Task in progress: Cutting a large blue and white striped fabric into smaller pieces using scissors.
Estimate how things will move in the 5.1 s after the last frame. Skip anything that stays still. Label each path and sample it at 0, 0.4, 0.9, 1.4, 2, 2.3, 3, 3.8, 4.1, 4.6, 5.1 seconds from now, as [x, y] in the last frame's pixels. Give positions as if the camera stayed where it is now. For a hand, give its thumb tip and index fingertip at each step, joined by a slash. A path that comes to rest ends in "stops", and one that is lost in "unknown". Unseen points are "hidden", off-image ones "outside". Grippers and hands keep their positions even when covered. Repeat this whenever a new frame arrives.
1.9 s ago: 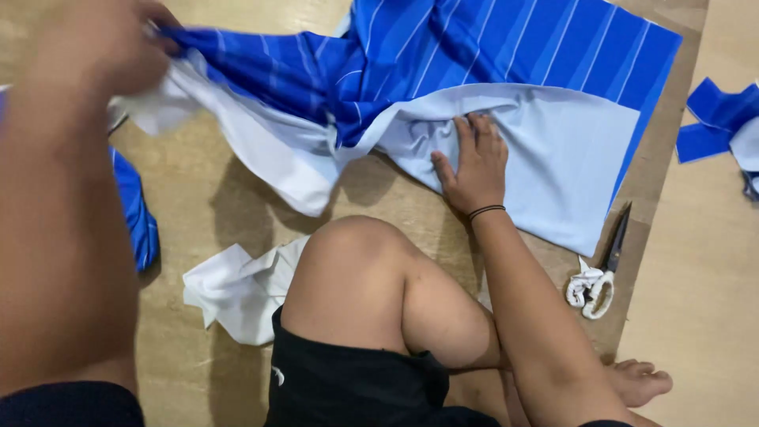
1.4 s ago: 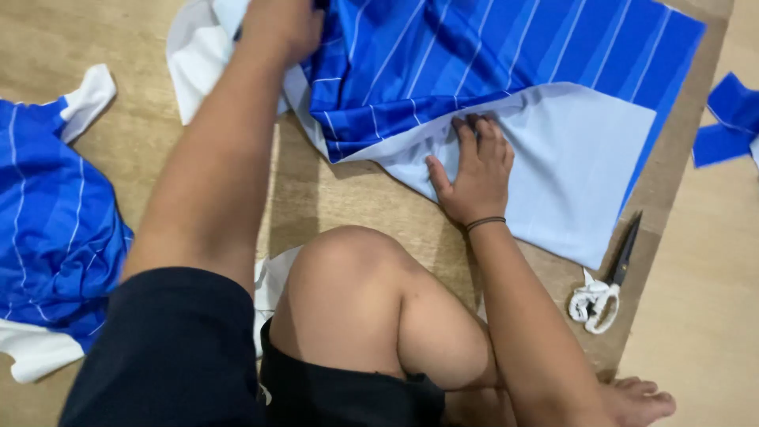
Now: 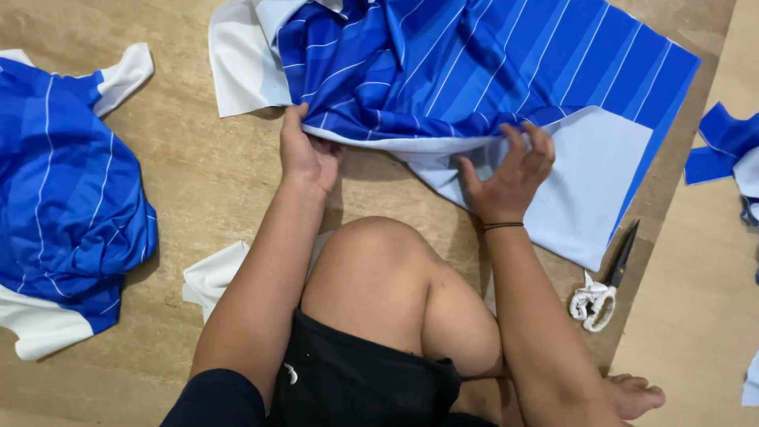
blue and white striped fabric with pale reverse: [463, 113] [467, 117] [480, 114] [456, 111] [436, 118] [436, 113] [427, 103] [439, 112] [452, 114] [441, 170] [572, 418]
left hand: [307, 103]/[325, 100] [206, 89]/[222, 67] [285, 102]/[279, 34] [219, 50]/[117, 22] [184, 62]/[179, 98] [98, 18]/[113, 16] unknown
right hand: [460, 163]/[493, 140] [464, 158]/[522, 133] [466, 159]/[527, 135] [468, 160]/[527, 139] [473, 162]/[532, 141] [479, 165]/[537, 144] [472, 167]/[556, 142] [586, 254]/[561, 276] [609, 250]/[594, 250] [606, 264]/[588, 242] outside

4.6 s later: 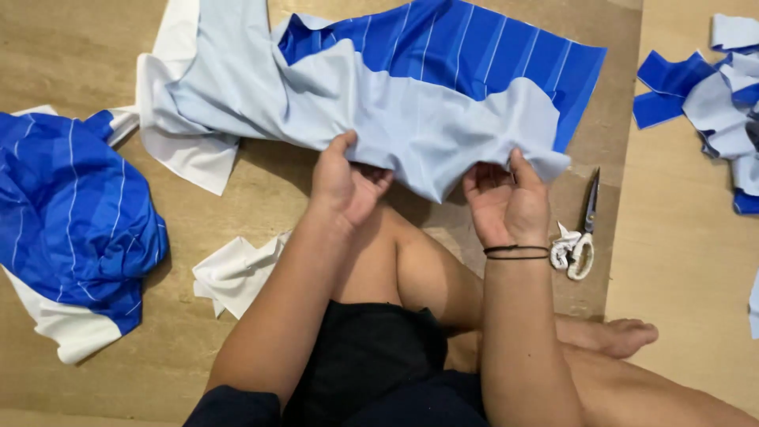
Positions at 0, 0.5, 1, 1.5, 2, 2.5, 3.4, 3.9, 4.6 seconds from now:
blue and white striped fabric with pale reverse: [374, 101] [425, 164] [412, 162] [279, 34] [381, 83] [379, 102] [390, 90] [385, 82] [399, 43]
left hand: [352, 126]/[366, 123] [226, 168]/[237, 111] [349, 72]/[345, 67] unknown
right hand: [522, 147]/[510, 139] [741, 219]/outside [597, 107]/[562, 94] [703, 29]/[694, 16] [496, 158]/[490, 160] [495, 175]/[488, 179] [496, 111]/[504, 101] [525, 97]/[528, 83] [558, 7]/[572, 6]

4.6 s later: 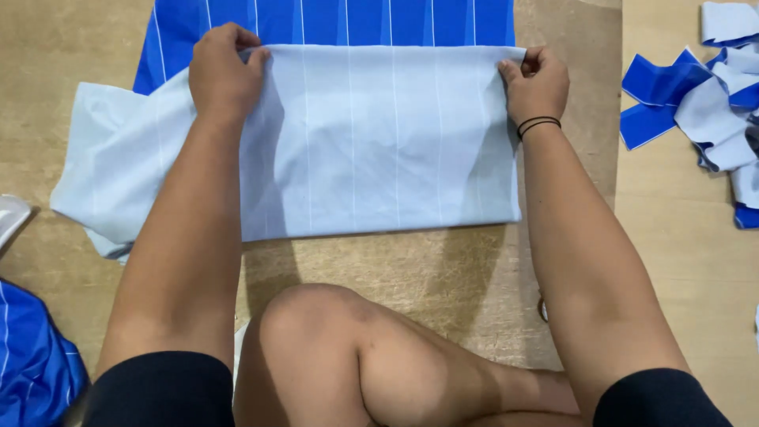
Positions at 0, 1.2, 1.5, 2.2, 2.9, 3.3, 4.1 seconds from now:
blue and white striped fabric with pale reverse: [326, 125] [316, 143] [317, 144] [320, 149] [316, 136] [310, 141] [317, 144]
left hand: [264, 55]/[255, 47] [368, 215]/[351, 131] [342, 243]/[337, 191] [390, 211]/[387, 162] [451, 139]/[443, 105] [452, 134]/[443, 108] [458, 159]/[443, 102]
right hand: [499, 65]/[515, 63] [421, 187]/[486, 132] [430, 215]/[494, 182] [466, 233]/[501, 200] [489, 214]/[485, 222] [482, 217]/[492, 217] [475, 216]/[497, 211]

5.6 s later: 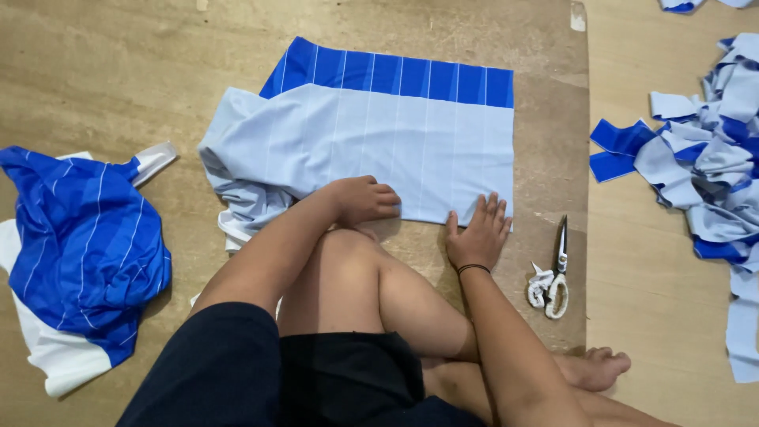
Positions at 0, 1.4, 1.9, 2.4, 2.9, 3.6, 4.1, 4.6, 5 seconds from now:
blue and white striped fabric with pale reverse: [368, 136] [349, 140] [351, 141] [357, 139] [350, 132] [350, 144] stops
white-handled scissors: [559, 274] [556, 256] [556, 267] [561, 275] [503, 285] [481, 269] [482, 265] [481, 244] [483, 226]
left hand: [377, 226]/[396, 209] [467, 215]/[450, 179] [468, 215]/[461, 174] [464, 219]/[456, 169] [464, 216]/[457, 165] [469, 215]/[458, 163] [470, 224]/[460, 162] stops
right hand: [453, 214]/[486, 195] [535, 278]/[554, 272] [535, 282]/[553, 285] [553, 291]/[554, 300] [493, 303]/[492, 307] [468, 273]/[472, 293] [467, 269]/[474, 290] [465, 248]/[472, 271] [464, 232]/[472, 256]

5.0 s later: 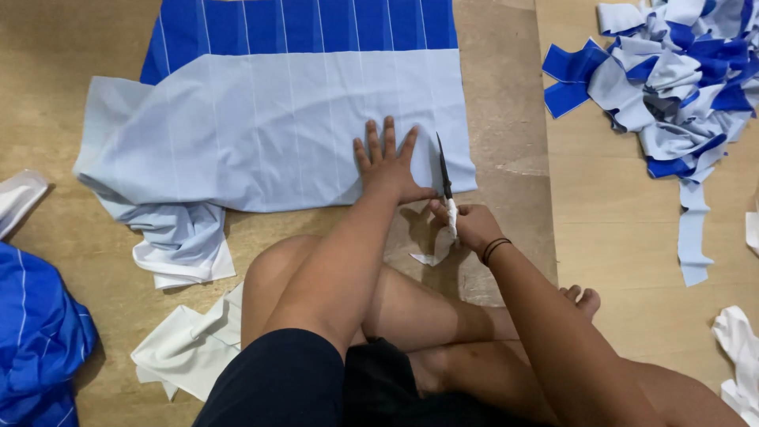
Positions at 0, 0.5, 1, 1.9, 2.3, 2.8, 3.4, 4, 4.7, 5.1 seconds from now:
blue and white striped fabric with pale reverse: [279, 119] [269, 113] [267, 112] [249, 102] [246, 94] [238, 86] [237, 84] [226, 87] [253, 119] [289, 120]
white-handled scissors: [449, 197] [446, 181] [443, 167] [435, 122] [432, 105] [429, 90] [424, 62] [418, 39] [482, 127] [510, 183]
blue and pale blue fabric strip: hidden hidden hidden hidden hidden hidden hidden [431, 34] [506, 118] [533, 159]
right hand: [431, 208]/[442, 231] [428, 192]/[441, 212] [424, 176]/[436, 195] [415, 131]/[429, 153] [413, 113]/[426, 137] [407, 99]/[425, 121] [406, 71]/[421, 97] [398, 48]/[414, 73] [463, 118]/[470, 141] [490, 190]/[506, 209]

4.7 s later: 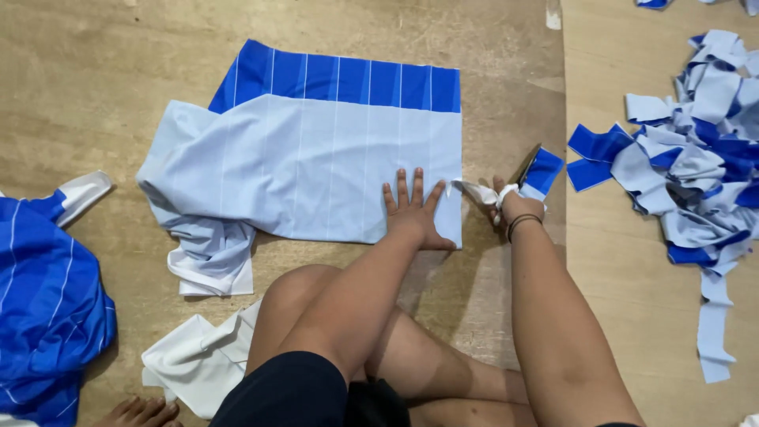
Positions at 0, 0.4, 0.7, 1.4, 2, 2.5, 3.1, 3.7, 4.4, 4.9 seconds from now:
blue and white striped fabric with pale reverse: [314, 154] [343, 158] [343, 158] [343, 158] [343, 158] [350, 158] [356, 166] [447, 308] outside [408, 116]
white-handled scissors: [514, 186] [537, 241] [525, 235] [547, 230] stops
blue and pale blue fabric strip: [537, 180] [562, 222] [575, 216] [575, 216] [615, 222] [682, 194] stops
left hand: [452, 251]/[441, 180] [453, 240]/[442, 176] [444, 234]/[435, 189] [448, 233]/[437, 190] [448, 234]/[438, 189] [454, 232]/[436, 188] [434, 175]/[453, 200] [407, 194]/[417, 184] outside [393, 157]/[381, 165]
right hand: [495, 177]/[501, 198] [518, 247]/[533, 268] [511, 262]/[533, 264] [538, 247]/[547, 254] [629, 231]/[638, 235] [467, 216]/[471, 235] [475, 194]/[482, 189] [622, 269]/[635, 241] outside [495, 178]/[502, 172]

